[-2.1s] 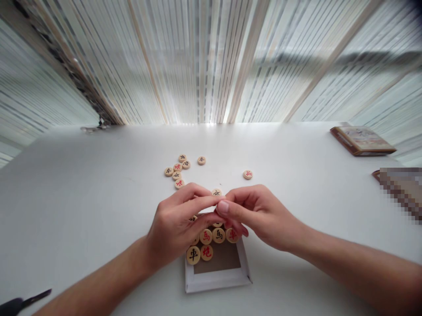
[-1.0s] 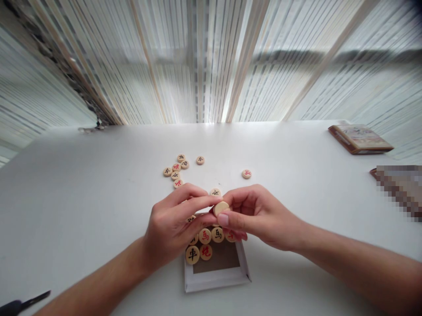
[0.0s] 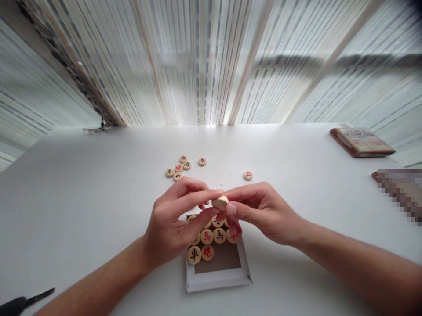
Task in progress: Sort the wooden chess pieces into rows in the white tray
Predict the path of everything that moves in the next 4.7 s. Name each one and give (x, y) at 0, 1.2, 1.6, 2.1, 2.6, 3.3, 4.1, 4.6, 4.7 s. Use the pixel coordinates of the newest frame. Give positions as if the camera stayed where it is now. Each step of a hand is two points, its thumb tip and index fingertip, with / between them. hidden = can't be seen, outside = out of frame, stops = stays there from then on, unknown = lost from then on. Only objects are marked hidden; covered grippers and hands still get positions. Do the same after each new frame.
wooden chess piece with red cannon character: (220, 203) (218, 203) (220, 210) (212, 258) (208, 254) stops
left hand: (212, 208)/(225, 194) (215, 204)/(212, 194) (211, 204)/(213, 196) (194, 186)/(199, 190) (195, 187)/(201, 190) (188, 183)/(195, 189) (171, 170)/(178, 176) (176, 172)/(182, 178) (177, 172)/(183, 177)
right hand: (223, 210)/(211, 212) (218, 214)/(216, 206) (222, 217)/(220, 215) (216, 260)/(215, 264) (209, 258)/(219, 268) (228, 206)/(225, 207) (237, 181)/(232, 184) stops

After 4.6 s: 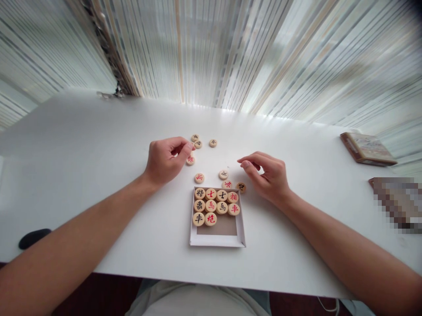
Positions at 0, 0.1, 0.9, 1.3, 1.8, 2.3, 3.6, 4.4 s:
wooden chess piece with black cannon character: (198, 144) (198, 144) (198, 144) (198, 144) (198, 144) (196, 143) (195, 142) (227, 157)
left hand: (189, 145)/(193, 152) (190, 145)/(194, 152) (186, 141)/(191, 148) (183, 140)/(188, 148) (184, 139)/(186, 138) (195, 146)/(199, 139) (200, 143)/(195, 138) (230, 157)/(227, 154)
right hand: (244, 162)/(238, 167) (245, 162)/(239, 167) (245, 160)/(239, 168) (245, 157)/(240, 166) (249, 156)/(243, 165) (248, 158)/(240, 166) (246, 159)/(239, 166) (241, 158)/(235, 157)

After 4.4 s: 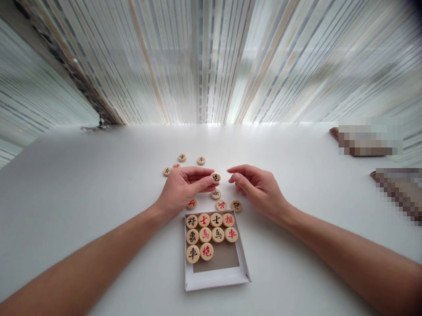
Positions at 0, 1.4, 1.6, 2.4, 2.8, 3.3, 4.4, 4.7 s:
wooden chess piece with black cannon character: (216, 178) (220, 181) (223, 185) (220, 183) (223, 186) stops
left hand: (218, 179)/(216, 173) (222, 184)/(224, 177) (225, 191)/(227, 181) (224, 190)/(226, 179) (225, 192)/(230, 183) stops
right hand: (232, 176)/(226, 175) (215, 193)/(220, 181) (214, 196)/(222, 188) (219, 189)/(218, 189) (215, 194)/(223, 193) (223, 192)/(221, 191) (223, 184)/(219, 196) (223, 185)/(217, 194)

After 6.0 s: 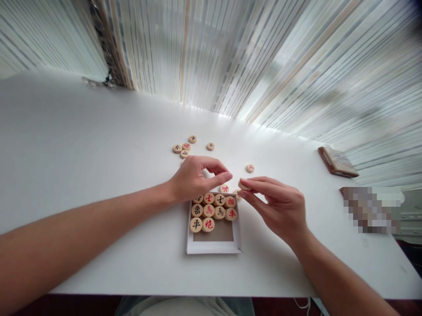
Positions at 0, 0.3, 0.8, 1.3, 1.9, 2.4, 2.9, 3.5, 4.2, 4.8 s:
wooden chess piece with black cannon character: (243, 184) (236, 182) (241, 218) (220, 230) (220, 225) stops
wooden chess piece with black cannon character: (239, 194) (239, 194) (239, 194) (239, 194) (239, 194) (239, 194) (240, 190) (249, 175) (223, 175) (224, 175)
left hand: (232, 177)/(231, 178) (237, 187)/(232, 189) (229, 175)/(229, 185) (230, 178)/(230, 186) (230, 179)/(229, 186) (228, 175)/(228, 184) (222, 165)/(221, 174) (227, 162)/(224, 166) (224, 174)/(226, 179) (220, 177)/(225, 175)
right hand: (240, 192)/(238, 182) (235, 188)/(233, 180) (241, 223)/(238, 215) (227, 235)/(221, 233) (230, 229)/(223, 234) (250, 201)/(244, 201) (240, 198)/(232, 187) (244, 180)/(242, 172) (225, 176)/(219, 170) (226, 180)/(224, 173)

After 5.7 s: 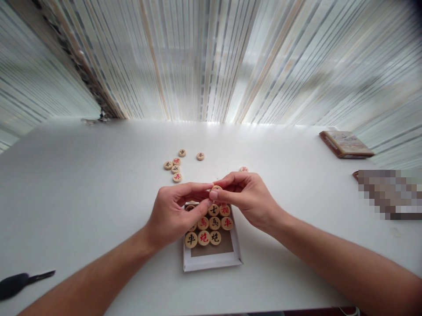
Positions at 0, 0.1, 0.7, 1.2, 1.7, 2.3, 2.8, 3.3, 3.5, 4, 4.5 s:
wooden chess piece with black cannon character: (216, 190) (216, 189) (210, 187) (211, 186) (209, 184) (213, 191) (215, 193) (212, 194) (212, 193) (210, 196) (219, 208)
left hand: (214, 202)/(216, 188) (215, 203)/(216, 188) (214, 193)/(212, 182) (208, 191)/(209, 184) (209, 191)/(208, 179) (213, 200)/(212, 183) (213, 200)/(217, 188) (212, 202)/(214, 188) (212, 202)/(214, 187) (213, 201)/(213, 190) (218, 205)/(218, 200)
right hand: (209, 201)/(215, 190) (210, 200)/(215, 190) (212, 192)/(207, 181) (213, 193)/(212, 184) (212, 187)/(206, 177) (212, 178)/(210, 200) (205, 206)/(213, 200) (209, 201)/(209, 199) (208, 199)/(207, 198) (212, 206)/(203, 198) (220, 219)/(215, 208)

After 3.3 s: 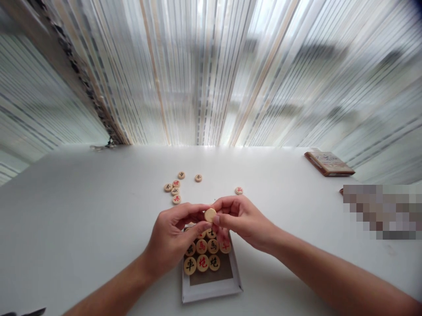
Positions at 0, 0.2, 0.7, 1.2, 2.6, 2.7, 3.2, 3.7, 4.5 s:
wooden chess piece with black cannon character: (210, 215) (210, 213) (209, 217) (217, 229) (217, 262) stops
left hand: (210, 222)/(212, 208) (211, 222)/(212, 208) (211, 221)/(211, 210) (216, 226)/(216, 220) (206, 213)/(208, 218) (204, 211)/(207, 217) (182, 191)/(188, 198) (180, 189)/(186, 195) (180, 192)/(185, 199)
right hand: (207, 222)/(208, 219) (206, 220)/(205, 219) (210, 227)/(202, 219) (218, 240)/(213, 228) (224, 271)/(220, 272) (226, 266)/(222, 264) (249, 169)/(245, 173) (244, 183)/(242, 185) (244, 181)/(241, 183)

